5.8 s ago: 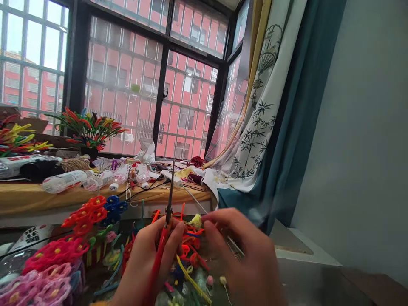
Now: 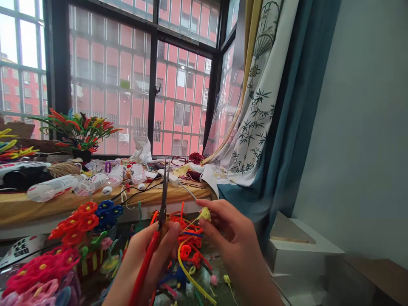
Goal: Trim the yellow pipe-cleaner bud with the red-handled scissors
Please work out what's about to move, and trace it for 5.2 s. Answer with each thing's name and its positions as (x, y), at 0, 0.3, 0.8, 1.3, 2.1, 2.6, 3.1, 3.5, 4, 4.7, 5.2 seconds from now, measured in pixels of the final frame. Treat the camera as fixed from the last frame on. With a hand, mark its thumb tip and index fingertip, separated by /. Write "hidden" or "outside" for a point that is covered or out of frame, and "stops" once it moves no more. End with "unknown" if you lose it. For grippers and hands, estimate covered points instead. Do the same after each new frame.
red-handled scissors: (161, 221) (158, 219) (154, 219) (154, 219) (157, 221) (160, 221) (178, 228) (185, 234) (180, 231) (182, 230) (184, 230)
yellow pipe-cleaner bud: (205, 215) (198, 212) (191, 210) (191, 210) (191, 211) (193, 208) (227, 193) (233, 193) (231, 194) (230, 194) (233, 193)
left hand: (186, 228)/(171, 252) (186, 221)/(175, 246) (184, 219)/(169, 247) (184, 223)/(167, 244) (185, 222)/(178, 239) (185, 220)/(177, 242) (183, 236)/(174, 245) (195, 245)/(177, 257) (181, 240)/(169, 252) unknown
right hand: (202, 220)/(193, 206) (193, 220)/(193, 198) (175, 219)/(177, 220) (178, 219)/(181, 224) (176, 223)/(182, 221) (187, 214)/(187, 219) (221, 195)/(219, 202) (226, 194)/(226, 196) (224, 196)/(221, 199) (223, 196)/(222, 195) (227, 196)/(227, 198)

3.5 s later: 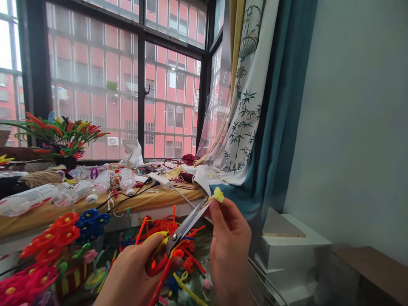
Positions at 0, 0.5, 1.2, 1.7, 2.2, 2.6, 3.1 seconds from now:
yellow pipe-cleaner bud: (218, 196) (217, 196) (216, 197) (218, 195) (219, 196) (215, 198) (190, 225)
left hand: (182, 252)/(164, 266) (168, 248)/(156, 261) unknown
right hand: (211, 197)/(212, 199) (210, 199)/(207, 202) (208, 199)/(208, 198) (211, 199)/(213, 201) (208, 197)/(213, 202) (209, 197)/(212, 202) (201, 201)/(205, 201)

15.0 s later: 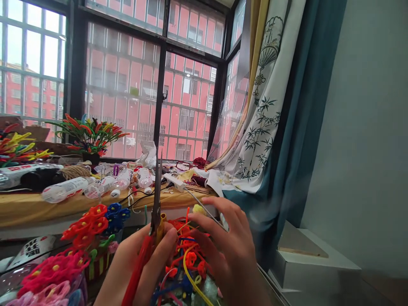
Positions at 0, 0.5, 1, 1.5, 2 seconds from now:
right hand: (203, 225)/(191, 218) (204, 222)/(197, 232) (202, 222)/(195, 232) (204, 228)/(198, 243) (200, 226)/(196, 233)

